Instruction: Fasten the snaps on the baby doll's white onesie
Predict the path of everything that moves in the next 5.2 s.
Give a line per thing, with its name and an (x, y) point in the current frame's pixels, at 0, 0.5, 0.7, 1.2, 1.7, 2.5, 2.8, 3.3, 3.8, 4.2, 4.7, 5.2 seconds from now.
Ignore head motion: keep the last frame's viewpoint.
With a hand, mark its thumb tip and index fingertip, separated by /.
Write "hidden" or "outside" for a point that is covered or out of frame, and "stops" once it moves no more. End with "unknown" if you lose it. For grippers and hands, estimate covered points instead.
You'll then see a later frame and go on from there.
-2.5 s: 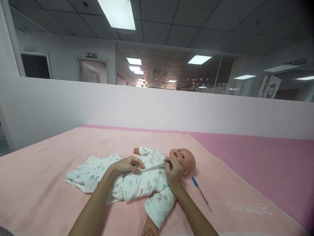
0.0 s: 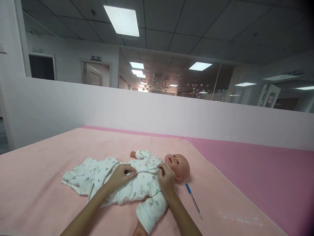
blue-tipped glass thermometer: (193, 199) (193, 199) (193, 199) (193, 199) (193, 199) (194, 204) (197, 201) (187, 211) (200, 145) (157, 155) hidden hidden
white patterned onesie: (133, 185) (133, 186) (132, 184) (136, 176) (132, 179) (133, 187) (133, 185) stops
left hand: (136, 173)/(138, 175) (137, 172)/(134, 176) (139, 173)/(137, 174) (140, 175)/(141, 172) (140, 169)/(146, 165) (159, 165)/(160, 165) (157, 159)/(159, 162) (151, 149)/(152, 148) (150, 147)/(149, 147) (151, 146)/(149, 146) (141, 157)/(143, 153) (144, 148)/(147, 150)
right hand: (163, 169)/(157, 170) (162, 169)/(157, 170) (162, 169)/(156, 171) (161, 171)/(156, 172) (163, 170)/(157, 168) (202, 214)/(201, 219) (196, 182)/(198, 190) (188, 190)/(189, 206) (208, 134)/(196, 148) (154, 150)/(154, 155) (150, 158)/(149, 160) (152, 158)/(151, 160)

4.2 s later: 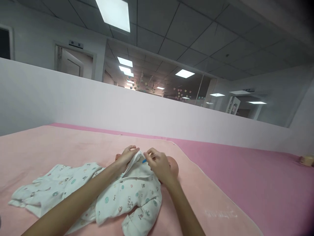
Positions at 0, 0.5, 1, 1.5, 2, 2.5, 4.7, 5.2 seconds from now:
baby doll: (170, 167) (165, 168) (166, 169) (167, 169) (166, 169) (165, 167) (167, 176) (167, 175)
left hand: (142, 148)/(138, 148) (129, 160)/(131, 155) (133, 150)/(135, 152) (136, 155)/(140, 151) (140, 155)/(136, 161) (141, 158)/(138, 157) stops
right hand: (146, 152)/(145, 158) (139, 160)/(137, 162) (142, 160)/(140, 162) (145, 162)/(143, 158) (144, 169)/(145, 170) (176, 162)/(173, 161) unknown

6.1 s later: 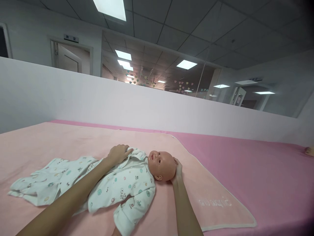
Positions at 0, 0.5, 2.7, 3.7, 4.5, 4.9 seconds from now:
left hand: (133, 149)/(130, 151) (139, 159)/(143, 153) (146, 163)/(147, 164) (145, 158)/(147, 160) (147, 159)/(148, 161) (145, 164)/(150, 161)
right hand: (173, 156)/(163, 156) (171, 154)/(169, 152) unknown

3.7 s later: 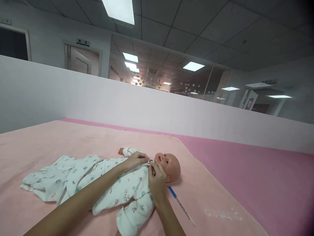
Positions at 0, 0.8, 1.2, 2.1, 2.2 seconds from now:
left hand: (149, 161)/(152, 163) (151, 162)/(152, 165) (149, 167)/(154, 164) (150, 162)/(151, 166) (150, 163)/(150, 166)

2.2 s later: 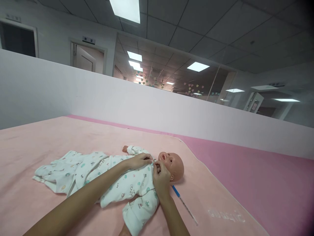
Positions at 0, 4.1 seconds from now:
white patterned onesie: (125, 184) (119, 178)
left hand: (155, 161)/(155, 165) (137, 129)/(136, 118)

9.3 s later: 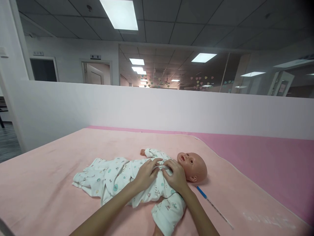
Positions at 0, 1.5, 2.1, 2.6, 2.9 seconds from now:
left hand: (157, 168)/(163, 161) (159, 168)/(161, 167) (159, 166)/(162, 170) (158, 167)/(161, 168) (153, 170)/(155, 169)

